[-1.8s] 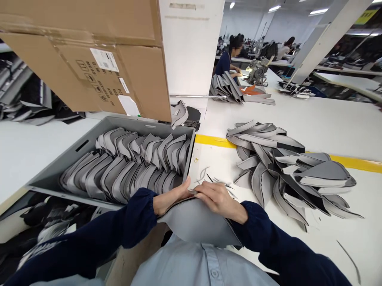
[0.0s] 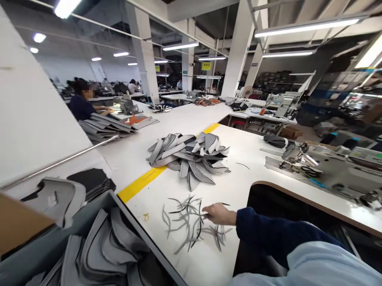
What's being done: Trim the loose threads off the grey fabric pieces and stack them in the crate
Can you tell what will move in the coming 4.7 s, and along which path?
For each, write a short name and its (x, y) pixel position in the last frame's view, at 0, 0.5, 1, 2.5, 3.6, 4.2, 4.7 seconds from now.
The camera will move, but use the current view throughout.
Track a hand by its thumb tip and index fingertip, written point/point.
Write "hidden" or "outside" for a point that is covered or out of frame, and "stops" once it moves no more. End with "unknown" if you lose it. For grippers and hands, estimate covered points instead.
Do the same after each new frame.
small metal thread snips: (206, 214) hidden hidden (245, 202) (242, 217) (242, 222) (244, 232)
curved grey fabric piece: hidden hidden hidden (239, 257) (236, 267) (237, 244) (239, 245)
bunch of grey and black fabric pieces: (194, 167) (194, 167) (181, 183) (171, 193) stops
right hand: (208, 216)/(204, 213) (219, 145)/(218, 142) (198, 171)/(196, 169) (250, 210)/(243, 214) (250, 216)/(232, 218) (250, 222)/(233, 221) (253, 233)/(235, 229)

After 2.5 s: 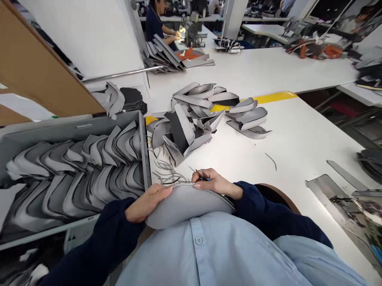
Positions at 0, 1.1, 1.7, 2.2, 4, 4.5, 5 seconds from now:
small metal thread snips: (202, 178) (181, 183) (173, 184) (164, 189) hidden (188, 159) (186, 164)
curved grey fabric piece: (186, 205) (181, 207) (192, 198) (193, 198) hidden hidden outside
curved grey fabric piece: (182, 129) (182, 129) (182, 129) (182, 129) (182, 129) (182, 129) (172, 129)
left hand: (175, 185)/(166, 200) (164, 190)/(156, 205) (163, 186)/(173, 193) (151, 167)/(180, 191) unknown
right hand: (194, 184)/(194, 184) (183, 186)/(177, 177) (176, 189)/(171, 178) (166, 195)/(163, 182) unknown

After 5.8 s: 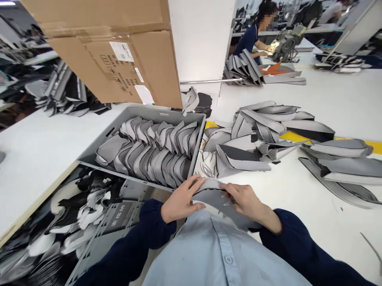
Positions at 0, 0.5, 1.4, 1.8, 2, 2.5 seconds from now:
small metal thread snips: (229, 201) (231, 190) (222, 190) (217, 189) (219, 189) (208, 195)
curved grey fabric piece: (214, 200) (209, 210) (212, 209) (216, 208) (219, 209) (213, 213)
left hand: (202, 199)/(204, 176) (202, 188)/(195, 203) (206, 191)/(191, 198) (208, 193)/(209, 201) (208, 191)/(216, 192) (212, 175)/(217, 204)
right hand: (234, 196)/(219, 189) (224, 198)/(219, 179) (224, 194)/(220, 185) (221, 195)/(221, 187) (220, 195)/(221, 187) (210, 201)/(214, 190)

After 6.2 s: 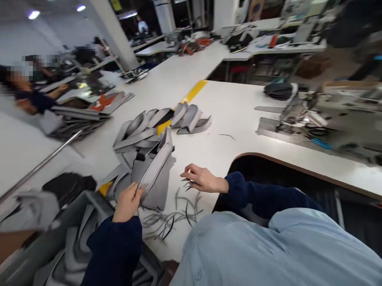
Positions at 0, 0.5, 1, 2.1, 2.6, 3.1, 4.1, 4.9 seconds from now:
small metal thread snips: (188, 182) (172, 214) (193, 205) (175, 216) (166, 221) (165, 224) (157, 229) (153, 245)
curved grey fabric piece: (152, 171) (168, 231) (179, 210) (173, 230) (175, 253) (174, 251) (181, 237) (187, 238)
left hand: (145, 187)/(142, 197) (145, 231)/(147, 234) (187, 242)/(186, 229) (152, 255)/(138, 231) (143, 257)/(155, 275) (141, 248)/(145, 266) (151, 253)/(164, 241) (160, 267)/(167, 247)
right hand: (185, 186)/(180, 179) (166, 212)/(162, 211) (196, 201)/(188, 203) (180, 205)/(165, 218) (159, 238)/(168, 226) (165, 230)/(160, 218) (159, 235)/(164, 219) (154, 252)/(157, 234)

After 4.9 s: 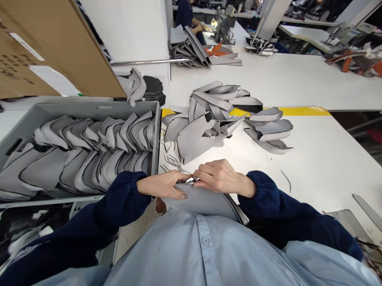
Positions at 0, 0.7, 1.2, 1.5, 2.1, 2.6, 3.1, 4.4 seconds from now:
small metal thread snips: (192, 180) (195, 166) (203, 172) (209, 162) (204, 166) (198, 173) (197, 177) (189, 183)
curved grey fabric piece: (203, 201) (109, 155) (93, 160) (82, 163) (59, 170) stops
curved grey fabric piece: (197, 139) (197, 139) (197, 139) (197, 139) (185, 148) (187, 184) (184, 200) (190, 201)
left hand: (188, 197)/(195, 191) (60, 164)/(75, 165) unknown
right hand: (194, 186)/(197, 177) (193, 166)/(196, 166) (198, 174)/(201, 173) (207, 159)/(209, 162) (183, 136)/(184, 136) (195, 172)/(196, 175) (198, 183)/(191, 167) (189, 189)/(191, 177)

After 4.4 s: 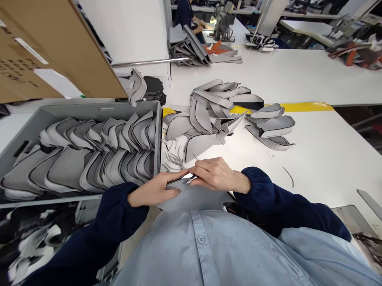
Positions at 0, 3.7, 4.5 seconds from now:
curved grey fabric piece: (202, 145) hidden (188, 202)
left hand: (180, 190)/(194, 173) (180, 184)/(162, 163) (166, 189)/(173, 183)

